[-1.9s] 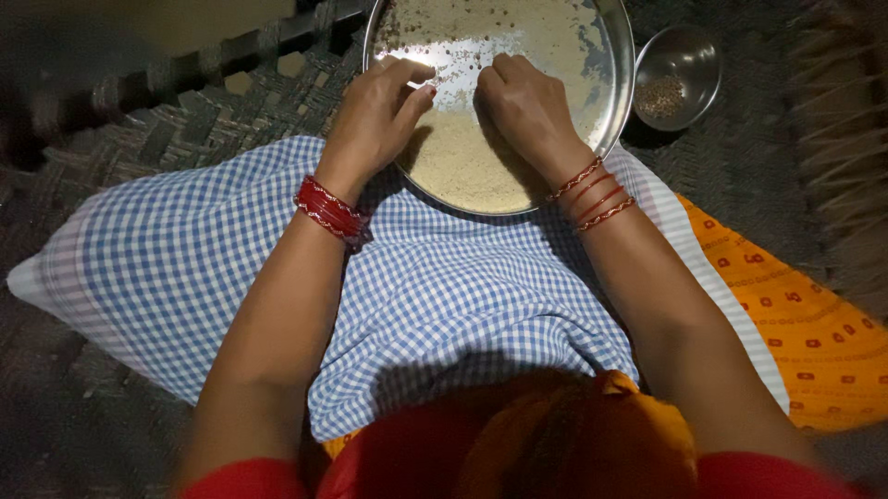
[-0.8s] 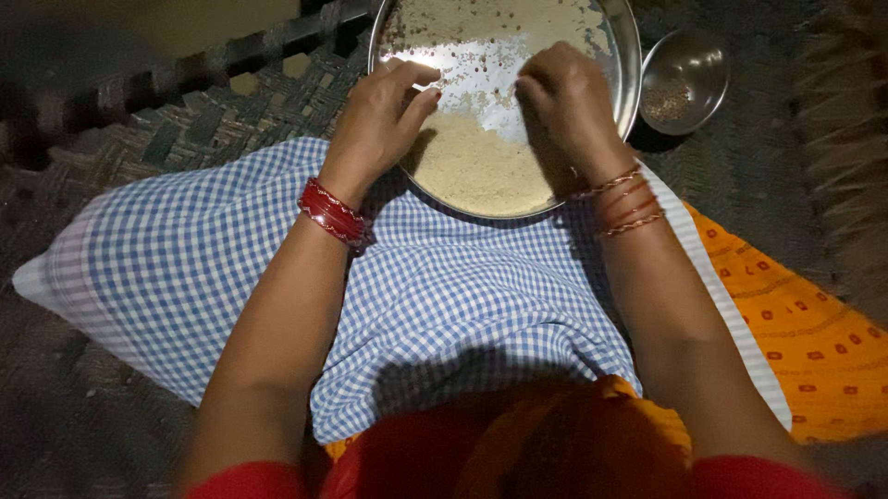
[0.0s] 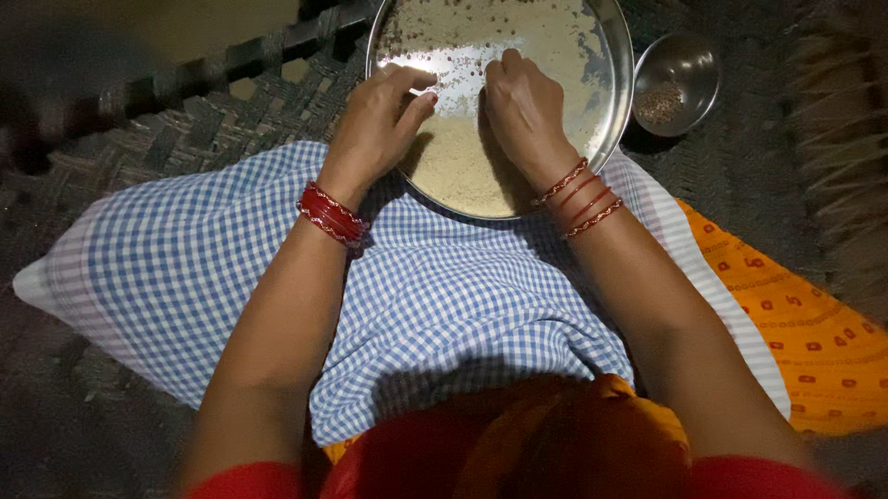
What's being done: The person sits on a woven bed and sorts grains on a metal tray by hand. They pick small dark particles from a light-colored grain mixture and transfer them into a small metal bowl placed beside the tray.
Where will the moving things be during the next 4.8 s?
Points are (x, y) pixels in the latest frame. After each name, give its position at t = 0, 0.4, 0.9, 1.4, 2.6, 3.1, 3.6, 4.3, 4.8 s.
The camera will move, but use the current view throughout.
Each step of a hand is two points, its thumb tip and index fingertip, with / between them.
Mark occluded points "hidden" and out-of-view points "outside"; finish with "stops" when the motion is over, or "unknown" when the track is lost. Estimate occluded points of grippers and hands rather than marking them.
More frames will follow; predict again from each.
small steel bowl: (674, 85) (674, 85) (674, 85) (674, 85) (674, 85) (674, 85) (676, 16) (657, 36) (652, 54)
left hand: (430, 97)/(429, 79) (431, 96)/(429, 82) (430, 99)/(429, 83) (428, 101)/(427, 85) (433, 107)/(432, 89) (438, 110)/(436, 92) (439, 115)/(439, 98) (440, 116)/(440, 99) (445, 122)/(445, 104)
right hand: (498, 86)/(500, 83) (664, 40)/(667, 45) (580, 58)/(575, 45) (495, 91)/(483, 74) (512, 85)/(513, 82) (712, 73)/(757, 56) (675, 50)/(680, 38) (675, 53)/(717, 42) (677, 54)/(711, 38)

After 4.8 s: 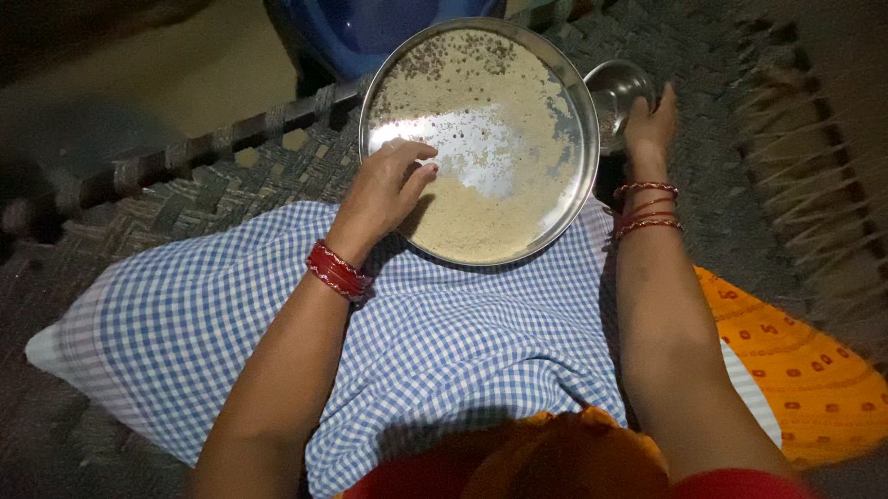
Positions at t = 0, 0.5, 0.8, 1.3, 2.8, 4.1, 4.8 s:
round steel tray of grain: (480, 141) (480, 141) (487, 140) (470, 156) (475, 166) stops
small steel bowl: (616, 105) (622, 108) (622, 108) (622, 108) (603, 89) (540, 114) (540, 116)
left hand: (433, 171)/(433, 154) (433, 170)/(432, 154) (432, 165)/(432, 148) (437, 167)/(434, 152) (435, 168)/(434, 151) (411, 149)/(407, 134) (401, 144)/(396, 128)
right hand: (641, 101)/(671, 85) (665, 77)/(694, 50) (585, 69)/(580, 53) (532, 85)/(538, 49) (628, 100)/(633, 96) (565, 88)/(557, 74) (473, 161)/(459, 151)

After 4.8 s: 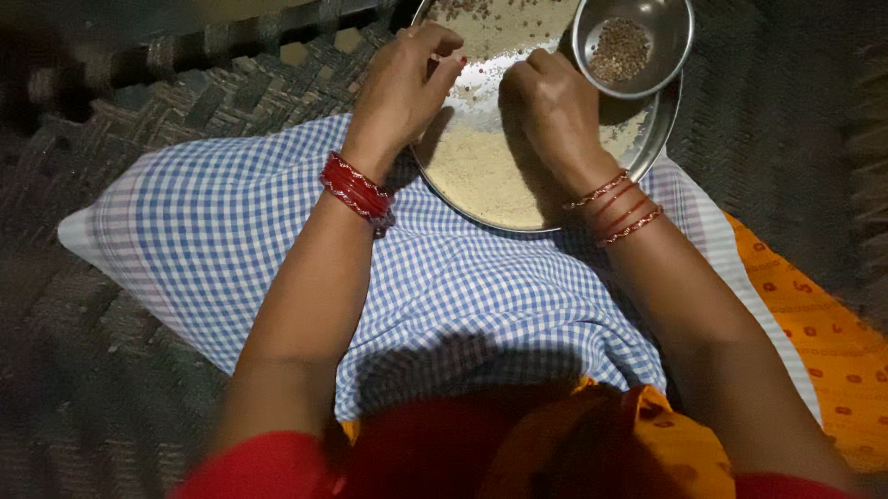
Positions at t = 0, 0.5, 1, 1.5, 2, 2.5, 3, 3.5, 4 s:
right hand: (532, 92)/(518, 79) (520, 79)/(518, 74) (550, 68)/(552, 46) (472, 93)/(471, 84) (507, 91)/(505, 82) (545, 82)/(541, 66) (507, 98)/(512, 95) (512, 95)/(514, 86) (513, 93)/(515, 77)

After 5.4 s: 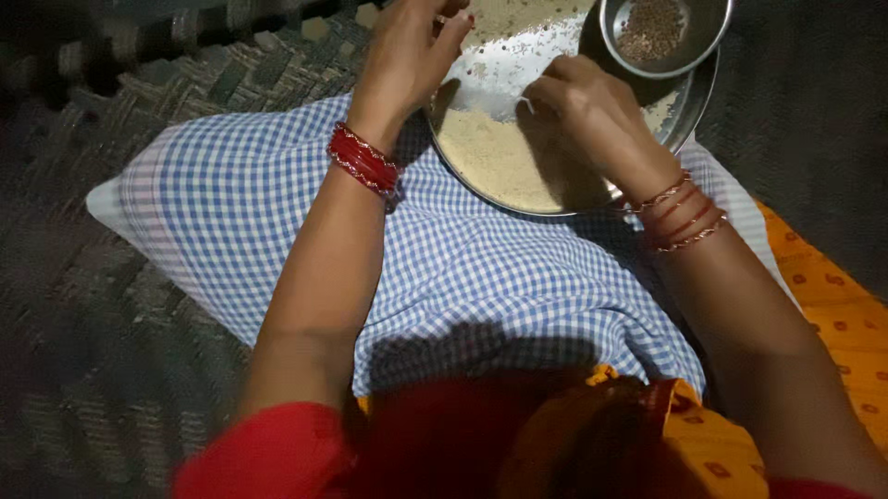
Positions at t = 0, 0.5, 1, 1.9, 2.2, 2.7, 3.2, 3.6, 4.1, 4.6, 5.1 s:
small steel bowl: (666, 14) (666, 14) (666, 14) (666, 14) (666, 14) (666, 14) (666, 14) (671, 8) (667, 4) outside (745, 7)
left hand: (464, 15)/outside (462, 7)/outside (467, 10)/outside (465, 10)/outside (466, 14)/outside (473, 16)/outside (471, 22)/(466, 3) (488, 39)/(484, 20) (480, 40)/(480, 26) (469, 31)/(466, 4) (495, 38)/(491, 13)
right hand: (537, 112)/(529, 99) (483, 82)/(484, 73) (485, 76)/(491, 67) (470, 85)/(478, 74) (471, 87)/(477, 77) (623, 2)/outside (523, 69)/(511, 42) outside outside outside (766, 24)/(767, 33)

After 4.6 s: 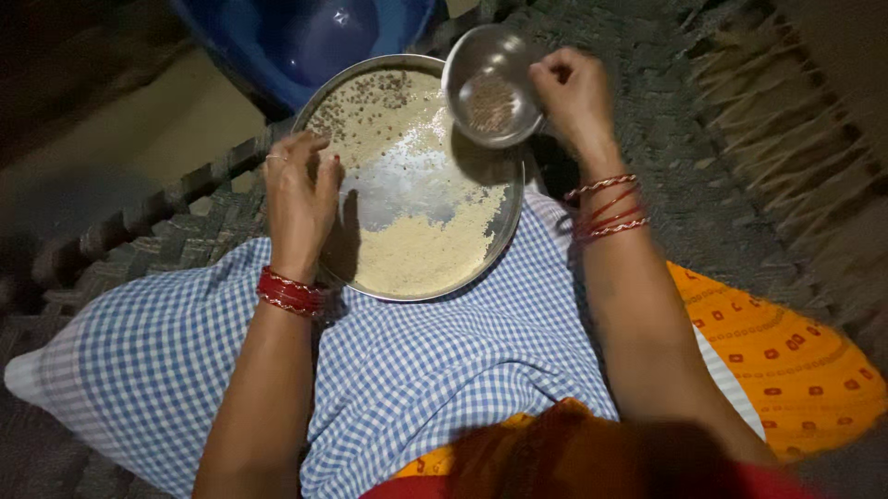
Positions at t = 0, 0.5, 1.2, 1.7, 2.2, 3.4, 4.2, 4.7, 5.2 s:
small steel bowl: (495, 86) (532, 94) (543, 114) stops
left hand: (333, 162)/(324, 144) (354, 163)/(345, 146) (363, 170)/(358, 151) (361, 165)/(356, 147) (364, 164)/(358, 146) (367, 166)/(362, 148) (365, 169)/(360, 150) (368, 170)/(364, 153) (371, 174)/(368, 155)
right hand: (537, 70)/(540, 74) (567, 92)/(572, 96) (525, 79)/(523, 67) (462, 194)/(450, 182) (457, 152)/(437, 142) (457, 160)/(456, 150) (465, 126)/(462, 124) (541, 103)/(547, 105) (463, 141)/(456, 136)

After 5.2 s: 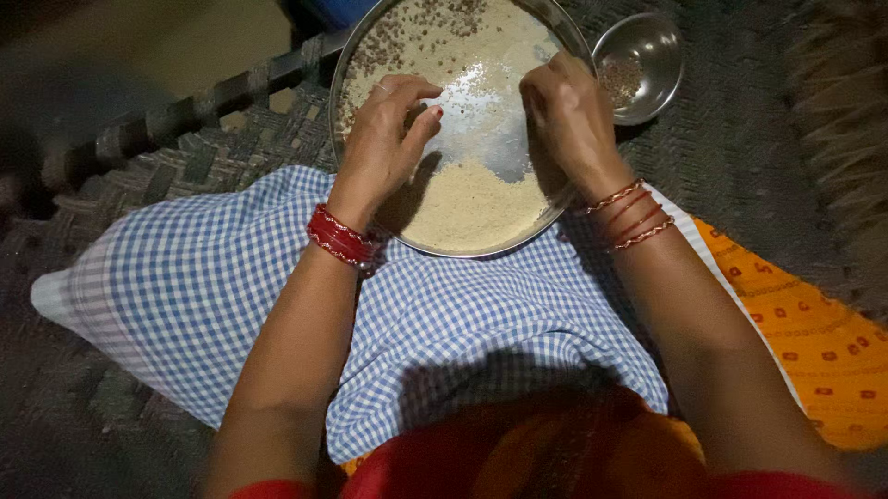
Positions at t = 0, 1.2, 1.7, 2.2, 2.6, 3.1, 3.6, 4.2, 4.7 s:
left hand: (436, 113)/(434, 91) (434, 118)/(434, 100) (435, 116)/(432, 101) (440, 122)/(437, 103) (453, 132)/(453, 117) (470, 137)/(475, 117) (465, 133)/(467, 115) (454, 124)/(453, 106) (444, 106)/(443, 89)
right hand: (533, 90)/(527, 84) (474, 138)/(472, 126) (544, 113)/(556, 67) (548, 112)/(558, 69) (532, 115)/(540, 71) (485, 151)/(484, 132) (510, 112)/(506, 97) (506, 123)/(505, 106) (487, 130)/(482, 111)

